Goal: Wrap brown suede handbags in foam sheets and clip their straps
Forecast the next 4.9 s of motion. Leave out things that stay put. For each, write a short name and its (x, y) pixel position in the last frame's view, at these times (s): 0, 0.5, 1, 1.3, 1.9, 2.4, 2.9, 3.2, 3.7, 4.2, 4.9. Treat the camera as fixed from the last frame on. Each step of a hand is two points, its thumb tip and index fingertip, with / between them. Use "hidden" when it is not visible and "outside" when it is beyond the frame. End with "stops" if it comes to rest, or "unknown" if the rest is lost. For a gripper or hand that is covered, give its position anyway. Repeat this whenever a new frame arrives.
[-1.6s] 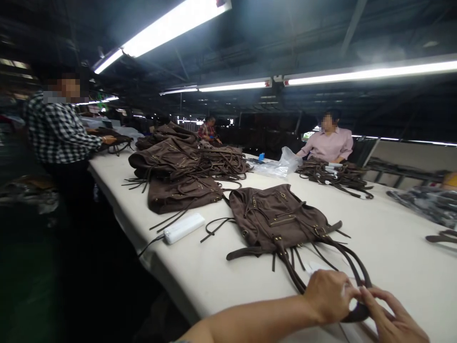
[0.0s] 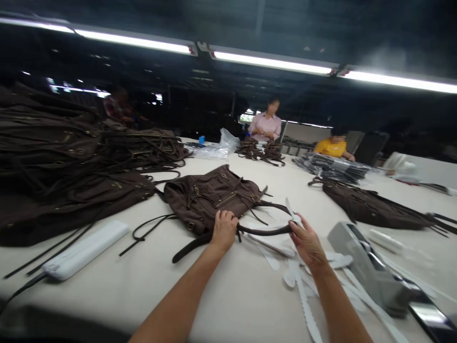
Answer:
brown suede handbag: (213, 198) (225, 192) (217, 187) (215, 189) (212, 191) (211, 191) (212, 191) (210, 190) (231, 190) (255, 194) (257, 195)
white strap tie: (293, 215) (291, 211) (290, 207) (279, 215) hidden hidden hidden (289, 204) (313, 177) hidden hidden
left hand: (238, 227)/(242, 226) (232, 221)/(226, 206) (222, 209)/(220, 202) (228, 207)/(223, 204) (228, 203)/(223, 200) (229, 203)/(224, 201) (232, 204)/(227, 201) (227, 200)/(223, 197) (233, 219)/(238, 207) (231, 218)/(234, 211) (240, 226)/(248, 224)

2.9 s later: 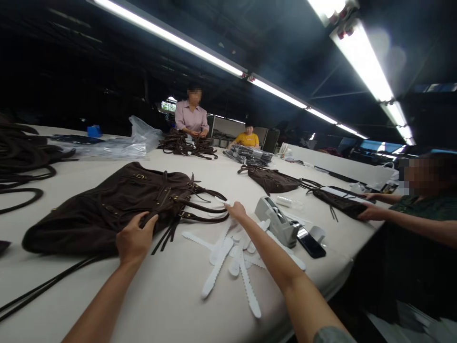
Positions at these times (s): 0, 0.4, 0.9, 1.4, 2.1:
brown suede handbag: (114, 207) (111, 207) (150, 197) (186, 194) (187, 195)
white strap tie: hidden (222, 195) (238, 166) hidden hidden
left hand: (154, 216)/(146, 213) (145, 213)/(137, 211) (159, 233)/(165, 216) (157, 232)/(160, 222) (171, 238)/(181, 231)

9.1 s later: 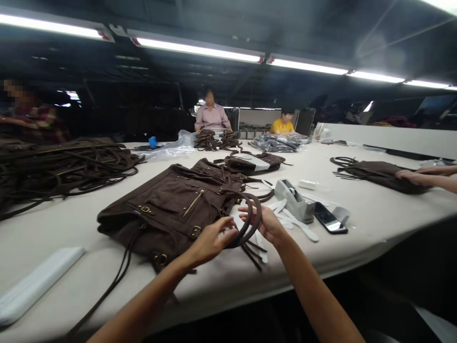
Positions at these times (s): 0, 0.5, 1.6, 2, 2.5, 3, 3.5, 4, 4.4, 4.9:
brown suede handbag: (168, 212) (170, 211) (157, 208) (162, 213) (171, 216) (180, 216) (181, 212) (193, 212) (189, 211) (181, 210)
white strap tie: hidden hidden (242, 219) (266, 215) (266, 267) (276, 258) (279, 246) (281, 220) (271, 225) (268, 231)
left hand: (236, 233)/(237, 221) (244, 237)/(242, 232) (231, 211)/(230, 216) (249, 242)/(249, 239) (255, 247)/(252, 264) (259, 238)/(255, 235) (266, 216)/(262, 228) (271, 227)/(277, 225) (270, 229)/(275, 227) (266, 241)/(274, 231)
right hand: (247, 207)/(244, 206) (260, 235)/(264, 236) (238, 222)/(242, 217) (261, 224)/(261, 225) (247, 247)/(250, 260) (262, 237)/(252, 239) (268, 228)/(263, 227) (284, 231)/(275, 226) (275, 227)/(273, 239) (271, 231)/(270, 231)

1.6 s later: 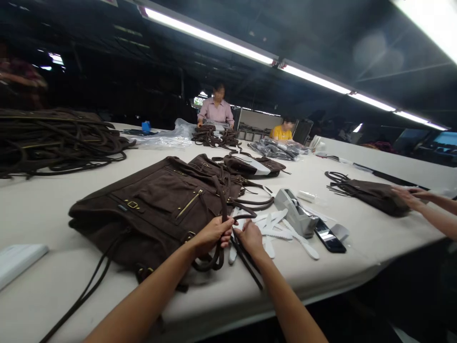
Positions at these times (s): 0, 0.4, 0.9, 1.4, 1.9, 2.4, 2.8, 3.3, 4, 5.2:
brown suede handbag: (152, 208) (160, 216) (173, 223) (185, 224) (185, 219) (201, 221) (196, 219) (185, 217) (179, 215) (175, 215)
white strap tie: (241, 227) (271, 226) (275, 291) (286, 281) (285, 265) (290, 237) (280, 241) (276, 248) (278, 261) (271, 257)
left hand: (237, 219)/(233, 225) (258, 260)/(256, 256) (267, 268)/(261, 287) (271, 258)/(264, 252) (274, 230)/(269, 242) (280, 244)/(285, 241) (279, 246)/(284, 244) (274, 259)/(284, 248) (274, 268)/(282, 259) (276, 259)/(269, 259)
right hand: (237, 229)/(241, 225) (265, 236)/(263, 237) (256, 266)/(256, 281) (273, 256)/(259, 256) (277, 245)/(269, 241) (294, 250)/(284, 242) (286, 245)/(280, 256) (281, 249)/(277, 247) (285, 260)/(277, 264) (274, 264)/(264, 267)

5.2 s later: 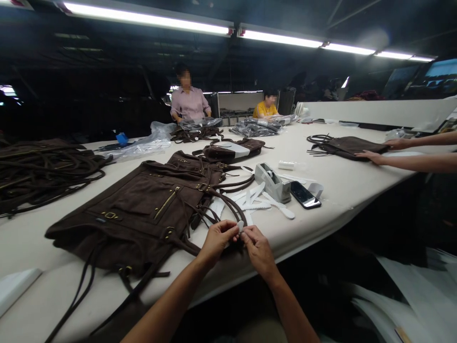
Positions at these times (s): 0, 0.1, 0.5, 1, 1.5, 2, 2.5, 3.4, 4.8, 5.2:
white strap tie: (241, 228) (243, 229) (245, 231) (245, 234) (247, 235) (248, 236) (250, 239) (248, 237) (250, 237) (248, 242)
left hand: (243, 228)/(241, 230) (242, 228)/(240, 231) (246, 231)/(240, 236) (246, 233)/(241, 237) (249, 234)/(246, 235) (250, 235)/(245, 236) (250, 235)/(245, 237) (251, 235)/(245, 238) (253, 236)/(253, 230) (246, 240)/(250, 239)
right hand: (243, 232)/(238, 237) (248, 228)/(244, 234) (252, 229)/(247, 238) (252, 235)/(244, 229) (254, 232)/(249, 236) (255, 238)/(249, 235) (258, 239)/(253, 233) (256, 238)/(251, 235) (254, 239)/(251, 236) (250, 241)/(252, 243)

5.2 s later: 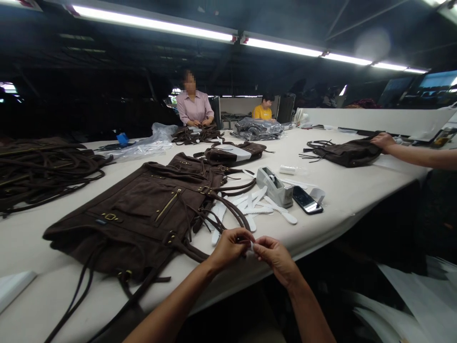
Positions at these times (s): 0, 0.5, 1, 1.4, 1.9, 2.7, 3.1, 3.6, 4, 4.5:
white strap tie: (251, 247) (243, 243) (233, 238) (234, 241) (238, 241) (237, 243) (241, 245) (239, 248) (239, 250) (254, 247)
left hand: (250, 245)/(254, 244) (238, 235)/(237, 240) (232, 229)/(230, 235) (232, 231)/(229, 237) (232, 236)/(232, 242) (233, 238)/(233, 243) (239, 240)/(238, 245) (238, 243)/(233, 252) (233, 240)/(230, 248) (216, 225)/(212, 231)
right hand: (254, 246)/(255, 248) (236, 242)/(241, 247) (234, 237)/(238, 243) (237, 241)/(240, 246) (241, 235)/(244, 242) (238, 235)/(242, 246) (247, 240)/(248, 250) (243, 247)/(240, 259) (243, 253)/(242, 264) (266, 253)/(264, 260)

